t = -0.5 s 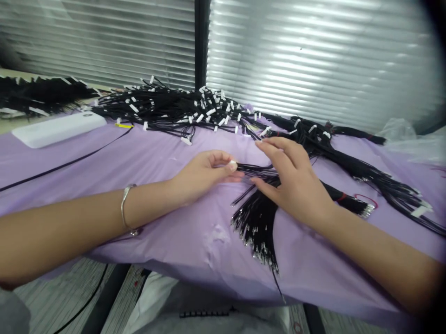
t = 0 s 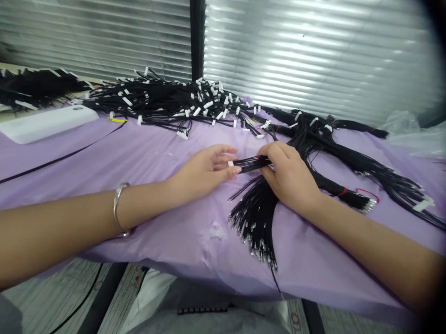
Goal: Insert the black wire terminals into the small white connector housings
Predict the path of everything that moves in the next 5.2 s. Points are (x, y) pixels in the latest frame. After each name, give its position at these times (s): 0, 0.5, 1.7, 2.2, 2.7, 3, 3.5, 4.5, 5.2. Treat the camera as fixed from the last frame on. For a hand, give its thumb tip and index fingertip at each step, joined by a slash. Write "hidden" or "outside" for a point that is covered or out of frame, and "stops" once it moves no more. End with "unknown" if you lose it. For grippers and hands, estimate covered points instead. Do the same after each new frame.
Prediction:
black wire harness with white connector: (242, 164) (233, 167) (238, 179) (238, 181) (238, 181) (238, 180) (238, 183) stops
left hand: (241, 172)/(241, 156) (230, 169)/(237, 167) (238, 185)/(240, 175) (237, 189)/(241, 178) (237, 187)/(242, 178) (236, 188)/(242, 179) (239, 187)/(245, 182) (236, 189)/(247, 185) (235, 191)/(247, 185)
right hand: (262, 164)/(255, 162) (249, 192)/(239, 188) (252, 178)/(249, 184) (250, 180)/(250, 184) (252, 180)/(251, 186) (250, 181)/(248, 185) (252, 183)/(252, 191) stops

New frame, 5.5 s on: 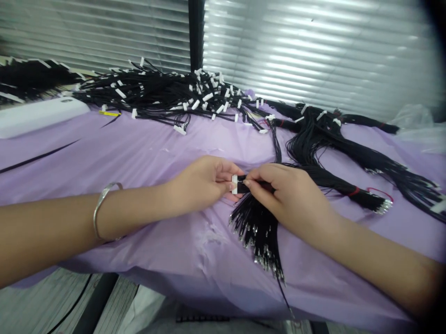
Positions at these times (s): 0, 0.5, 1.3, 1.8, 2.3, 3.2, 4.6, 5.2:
black wire harness with white connector: (240, 184) (240, 183) (253, 182) (253, 186) (254, 185) (251, 170) (241, 167) (243, 166)
single black wire with metal terminal: (245, 182) (242, 182) (260, 174) (257, 181) (257, 181) (255, 167) hidden hidden
left hand: (235, 187)/(253, 182) (237, 187)/(254, 181) (249, 189)/(257, 173) (248, 192)/(257, 177) (251, 193)/(258, 180) (254, 176)/(254, 169) (238, 172)/(241, 169) (236, 171)/(240, 167)
right hand: (251, 182)/(248, 188) (245, 183)/(242, 187) (264, 176)/(259, 182) (265, 180)/(255, 188) (264, 181)/(252, 187) (262, 167)/(264, 171) (249, 196)/(242, 197) (252, 214)/(250, 214)

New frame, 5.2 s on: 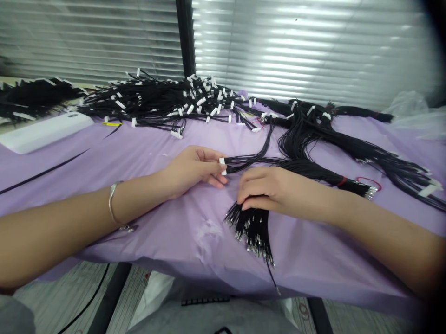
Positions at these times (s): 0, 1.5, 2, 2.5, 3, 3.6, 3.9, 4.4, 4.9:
black wire harness with white connector: (233, 164) (234, 171) (234, 174) (234, 175) (234, 176) (239, 172) (240, 171) (239, 173) (235, 165)
single black wire with metal terminal: (241, 204) (243, 171) (241, 175) (241, 175) (241, 176) (244, 173) (244, 171) (243, 173) hidden
left hand: (228, 169)/(231, 165) (234, 173)/(240, 167) (234, 177)/(243, 173) (234, 177)/(245, 174) (234, 179)/(245, 176) (237, 179)/(246, 175) (238, 178)/(244, 176) (237, 177)/(242, 177) (231, 165)/(234, 162)
right hand: (242, 207)/(242, 207) (249, 173)/(249, 181) (245, 176)/(244, 183) (245, 178)/(245, 185) (246, 177)/(245, 184) (247, 174)/(244, 181) (249, 173)/(245, 178) (249, 173)/(242, 176) (257, 198)/(258, 205)

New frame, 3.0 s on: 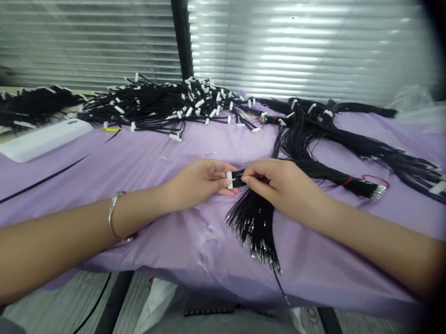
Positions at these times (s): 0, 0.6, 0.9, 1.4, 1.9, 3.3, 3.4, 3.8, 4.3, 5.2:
black wire harness with white connector: (235, 179) (240, 175) (241, 174) (240, 175) (236, 167) (239, 171) (238, 172) (238, 174) (238, 175) (237, 179)
single black wire with metal terminal: hidden hidden hidden hidden (257, 204) (248, 176) (250, 175) (250, 176) (249, 177) (244, 180)
left hand: (235, 182)/(246, 178) (238, 182)/(247, 178) (239, 181)/(245, 179) (239, 180)/(244, 180) (232, 168)/(234, 164) (239, 175)/(245, 166) (238, 176)/(244, 167) (239, 177)/(242, 168) (239, 179)/(244, 169) (240, 183)/(248, 175)
right hand: (247, 179)/(246, 186) (248, 177)/(245, 183) (250, 176)/(246, 181) (250, 175)/(243, 179) (259, 201)/(261, 208) (254, 180)/(254, 187) (255, 178)/(256, 186) (255, 178)/(256, 187) (255, 179)/(254, 187) (250, 181)/(248, 189)

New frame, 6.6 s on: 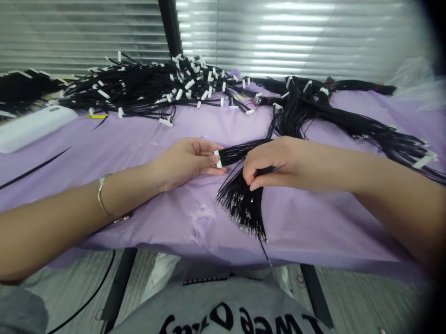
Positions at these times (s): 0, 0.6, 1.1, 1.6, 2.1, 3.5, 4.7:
black wire harness with white connector: (229, 155) (226, 161) (223, 162) (226, 156) (224, 158) (222, 162) (239, 141)
single black wire with metal terminal: (249, 186) (235, 164) (228, 164) hidden hidden hidden hidden
single black wire with metal terminal: hidden hidden hidden (252, 183) (236, 164) (228, 165) hidden
left hand: (224, 161)/(232, 154) (226, 166)/(239, 158) (225, 169)/(237, 159) (221, 160)/(231, 154) (220, 163)/(232, 156) (224, 165)/(236, 159) (233, 210)/(254, 165)
right hand: (253, 185)/(252, 190) (242, 166)/(239, 171) (233, 165)/(232, 171) (256, 183)/(254, 185) (243, 167)/(233, 169) (232, 162)/(235, 165) (259, 135)/(251, 139)

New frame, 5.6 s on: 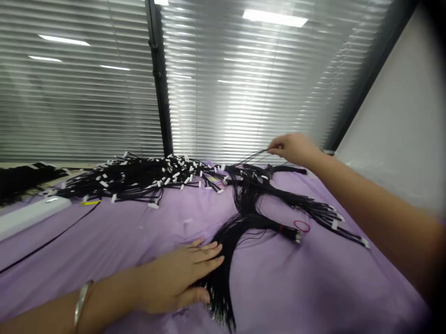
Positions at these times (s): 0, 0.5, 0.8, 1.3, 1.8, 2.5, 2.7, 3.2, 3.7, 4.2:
black wire harness with white connector: (279, 148) (320, 194) (326, 198) (307, 207) (287, 217) stops
black wire harness with white connector: hidden hidden hidden hidden (139, 193) (207, 173) (215, 202) (209, 224) (201, 226) (204, 225)
right hand: (270, 154)/(269, 155) (295, 192)/(292, 194) (296, 194)/(294, 197) unknown

